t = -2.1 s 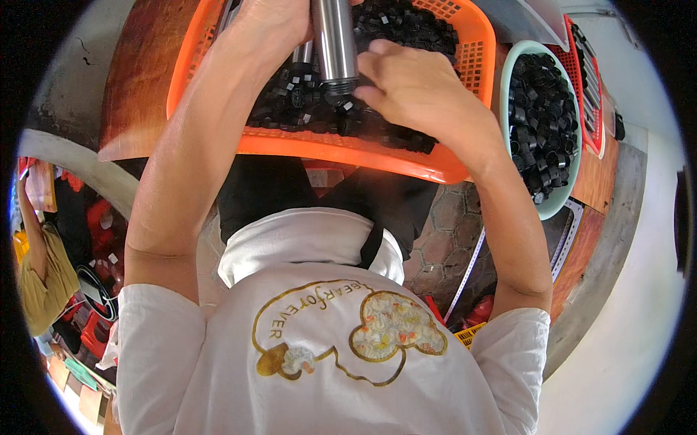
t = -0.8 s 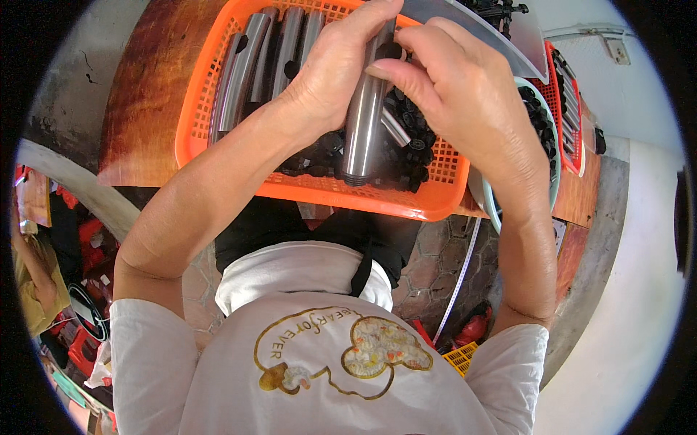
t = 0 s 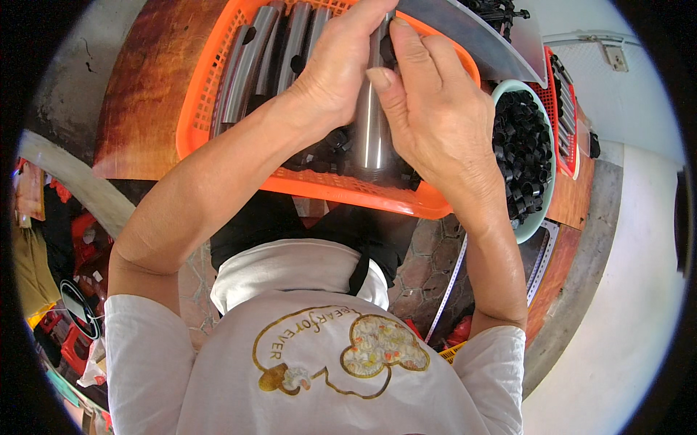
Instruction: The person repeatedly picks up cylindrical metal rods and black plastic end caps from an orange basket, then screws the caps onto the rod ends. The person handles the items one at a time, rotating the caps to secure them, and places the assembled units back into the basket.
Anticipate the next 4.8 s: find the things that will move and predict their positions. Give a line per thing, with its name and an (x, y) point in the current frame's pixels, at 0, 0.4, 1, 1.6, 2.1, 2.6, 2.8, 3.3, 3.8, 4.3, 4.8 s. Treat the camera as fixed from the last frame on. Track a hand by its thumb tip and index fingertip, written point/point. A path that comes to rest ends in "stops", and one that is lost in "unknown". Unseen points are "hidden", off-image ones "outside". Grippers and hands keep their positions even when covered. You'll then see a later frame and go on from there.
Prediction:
steel tube with side hole: (374, 96) (377, 86) (374, 87) (374, 89) (377, 96) (376, 94) (370, 90) (369, 90) (384, 92) (399, 98) (410, 107)
black oval plastic button: (389, 50) (386, 41) (380, 41) (383, 43) (397, 52) (388, 51) (377, 41) (376, 44) (390, 46) (408, 54) (418, 67)
left hand: outside/(420, 2) outside/(397, 22) outside/(389, 18) outside/(391, 14) outside/(428, 15) outside/(401, 30) outside/(385, 19) outside/(384, 28) outside/(394, 36) outside/(416, 37) outside/(447, 53)
right hand: (376, 74)/(395, 26) (385, 75)/(417, 15) (348, 115)/(388, 27) (375, 89)/(392, 37) (398, 67)/(409, 35) (401, 82)/(392, 41) (384, 82)/(379, 32) (388, 98)/(380, 38) (459, 39)/(402, 55) (454, 52)/(387, 76) (428, 56)/(383, 68)

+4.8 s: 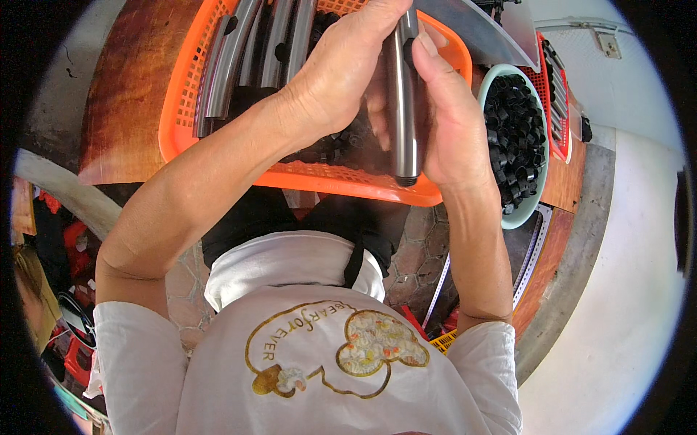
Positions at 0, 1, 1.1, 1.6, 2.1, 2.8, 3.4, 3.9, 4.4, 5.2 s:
steel tube with side hole: (403, 92) (394, 96) (393, 97) (398, 92) (398, 88) (401, 92) (392, 87) (386, 97) (371, 84) (371, 68)
left hand: outside/(441, 36) outside/(419, 40) outside/(411, 46) outside/(412, 50) outside/(424, 39) outside/(429, 66) outside/(414, 68) (433, 25)/(416, 68) outside/(392, 31) outside/(391, 38)
right hand: (421, 40)/(374, 52) (388, 80)/(430, 45) (389, 80)/(427, 49) (415, 79)/(432, 66) (472, 28)/(382, 40) (434, 47)/(384, 44) (417, 49)/(369, 76) (396, 40)/(360, 80) (399, 15)/(346, 48) (384, 17)/(342, 58)

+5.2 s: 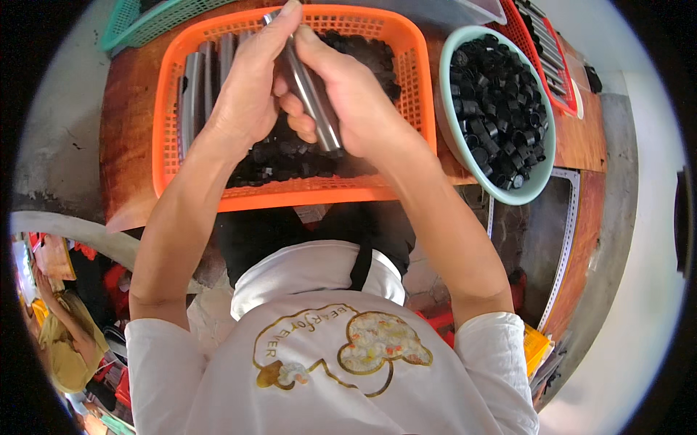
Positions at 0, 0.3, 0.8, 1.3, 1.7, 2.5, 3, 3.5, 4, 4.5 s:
steel tube with side hole: (303, 82) (269, 60) (284, 70) (301, 79) (274, 58) (263, 72) (291, 60) (294, 58) (297, 59) (246, 98)
black oval plastic button: hidden (257, 21) (294, 47) hidden hidden hidden hidden hidden hidden hidden
black round end cap: hidden hidden hidden (383, 17) (349, 41) (326, 30) (312, 24) (302, 21) (304, 21) hidden
left hand: (290, 10)/(317, 46) outside/(263, 16) (298, 16)/(311, 21) (346, 38)/(346, 46) (329, 39)/(323, 44) (307, 37)/(309, 31) (330, 68)/(326, 44) (339, 65)/(340, 34) (327, 62)/(331, 30) (359, 31)/(385, 23)
right hand: (293, 33)/(274, 83) (378, 43)/(362, 60) (462, 54)/(467, 52) (409, 21)/(405, 10) (342, 42)/(322, 2) (329, 51)/(326, 20) (331, 33)/(311, 6) (312, 40)/(283, 9) (310, 53)/(297, 11) (202, 68)/outside

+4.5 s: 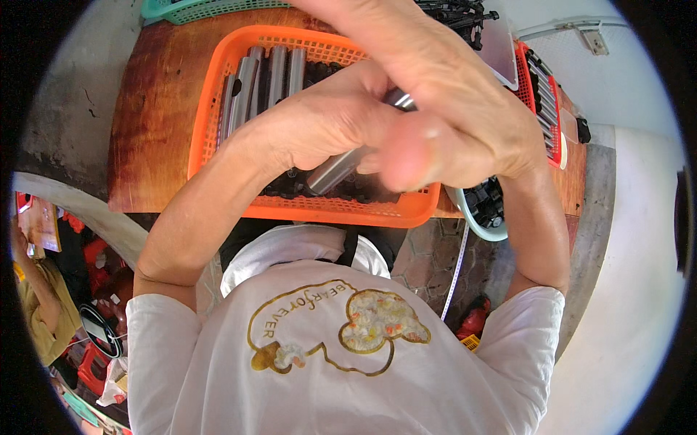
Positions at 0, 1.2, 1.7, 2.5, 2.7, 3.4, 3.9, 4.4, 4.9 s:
steel tube with side hole: (354, 152) (360, 72) (408, 114) (405, 145) (415, 149) (386, 87) (367, 79) (348, 63) (355, 80)
black oval plastic button: hidden hidden (431, 127) (430, 148) (430, 156) (402, 101) (383, 70) (353, 58) (349, 94)
black round end cap: hidden hidden (476, 125) (467, 147) (462, 125) (443, 63) (410, 23) (384, 12) (382, 44)
left hand: (445, 136)/(447, 112) (279, 11)/outside (375, 85)/(372, 94) (374, 163)/(387, 122) (367, 150)/(372, 149) (356, 117)/(359, 97) (345, 94)/(353, 91) (328, 84)/(342, 80) (355, 130)/(361, 91)
right hand: (362, 140)/outside (456, 26)/(441, 31) (601, 118)/outside (536, 75)/outside (578, 178)/(461, 13) (538, 72)/(453, 15) (415, 63)/(414, 19) (390, 51)/(393, 7) (381, 88)/(404, 17)

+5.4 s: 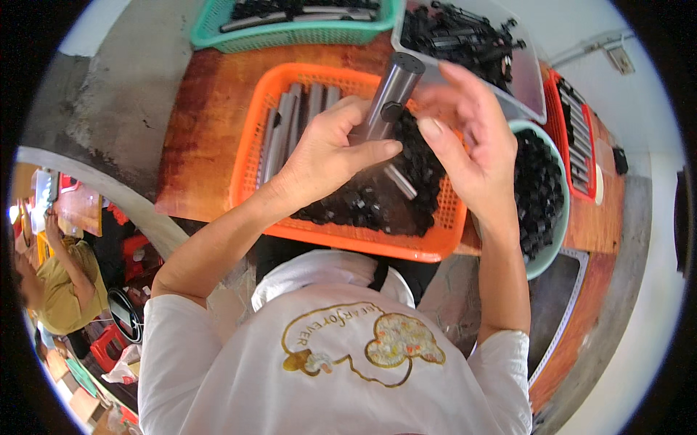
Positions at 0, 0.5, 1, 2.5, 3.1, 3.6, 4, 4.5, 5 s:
steel tube with side hole: (387, 109) outside (233, 0) hidden hidden hidden hidden hidden hidden
black oval plastic button: (391, 112) outside hidden hidden hidden hidden hidden hidden hidden
black round end cap: (408, 62) outside hidden hidden hidden hidden hidden hidden hidden
steel tube with side hole: (331, 100) (331, 100) (331, 100) (331, 100) (331, 100) (331, 100) (331, 100) (363, 153) (382, 154)
left hand: (390, 145)/(385, 119) outside/(225, 4) outside (212, 24)/outside (212, 17)/outside (234, 92)/(233, 75) (262, 146)/(264, 131) (342, 176)/(357, 116) (383, 177)/(376, 168)
right hand: (417, 126)/(440, 66) (434, 162)/(436, 129) (440, 184)/(445, 156) (431, 189)/(434, 163) (435, 188)/(436, 165) (438, 166)/(441, 151) (318, 151)/(349, 115) (393, 170)/(386, 121) (422, 135)/(444, 87)

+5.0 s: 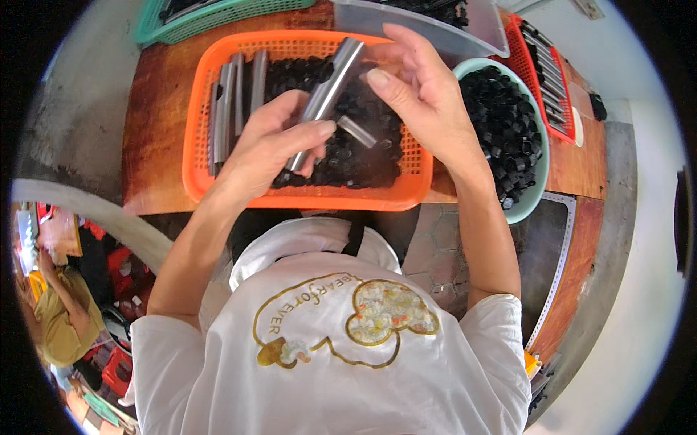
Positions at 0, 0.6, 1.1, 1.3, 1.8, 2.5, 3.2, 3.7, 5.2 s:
steel tube with side hole: (325, 101) (277, 88) (288, 66) (291, 71) (302, 73) (298, 73) (253, 72) (238, 91) (259, 83)
long black plastic insert: hidden hidden hidden hidden hidden (368, 4) (349, 80) (337, 82) (322, 101)
left hand: (330, 125)/(324, 120) (284, 76)/(290, 81) (288, 55)/(302, 70) (299, 60)/(303, 76) (314, 75)/(311, 86) (311, 74)/(310, 86) (274, 49)/(283, 55) (269, 69)/(272, 63) (302, 83)/(295, 71)
right hand: (365, 74)/(385, 26) (374, 86)/(376, 68) (436, 64)/(435, 60) (482, 27)/(479, 31) outside outside (406, 123)/(382, 87) (411, 93)/(393, 74) (333, 113)/(324, 135)

